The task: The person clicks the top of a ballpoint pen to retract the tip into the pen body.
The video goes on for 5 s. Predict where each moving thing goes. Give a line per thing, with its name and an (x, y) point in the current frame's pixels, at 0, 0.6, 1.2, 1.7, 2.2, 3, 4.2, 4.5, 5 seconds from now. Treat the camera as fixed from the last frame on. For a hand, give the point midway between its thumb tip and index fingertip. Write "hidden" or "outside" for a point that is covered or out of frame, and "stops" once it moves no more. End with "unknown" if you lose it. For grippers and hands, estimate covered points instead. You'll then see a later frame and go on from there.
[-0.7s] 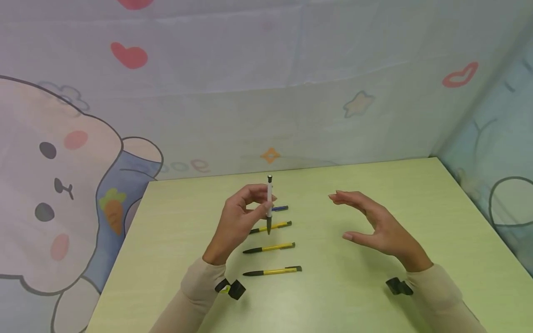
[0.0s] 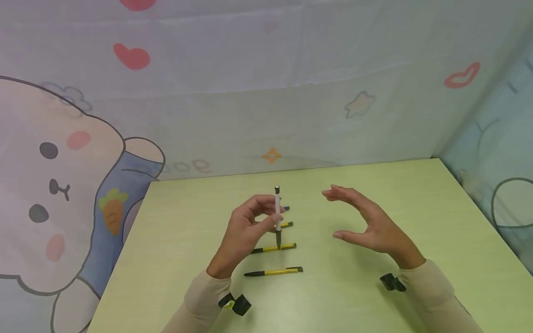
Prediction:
white ballpoint pen: (277, 216) (285, 219) (288, 220) (291, 220) stops
left hand: (278, 208) (285, 209) (287, 209) (290, 209) (293, 209) (294, 208) (293, 203) stops
right hand: (327, 209) (318, 208) (309, 209) (302, 209) (299, 209) (294, 212) stops

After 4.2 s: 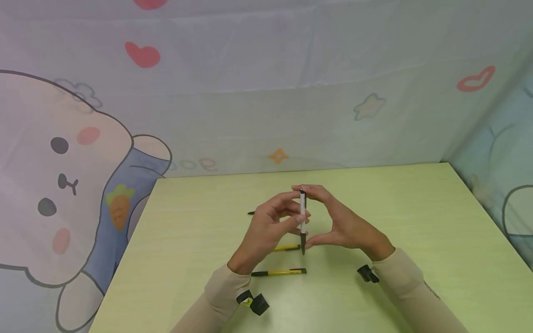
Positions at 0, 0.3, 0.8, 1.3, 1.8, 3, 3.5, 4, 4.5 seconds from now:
white ballpoint pen: (303, 221) (303, 221) (301, 220) (294, 214) (287, 210) (269, 199) (262, 192) stops
left hand: (300, 204) (300, 204) (299, 202) (292, 199) (286, 195) (268, 186) (264, 182) stops
right hand: (299, 215) (299, 214) (298, 214) (305, 208) (313, 210) (329, 223) (339, 225) (344, 225) (345, 226)

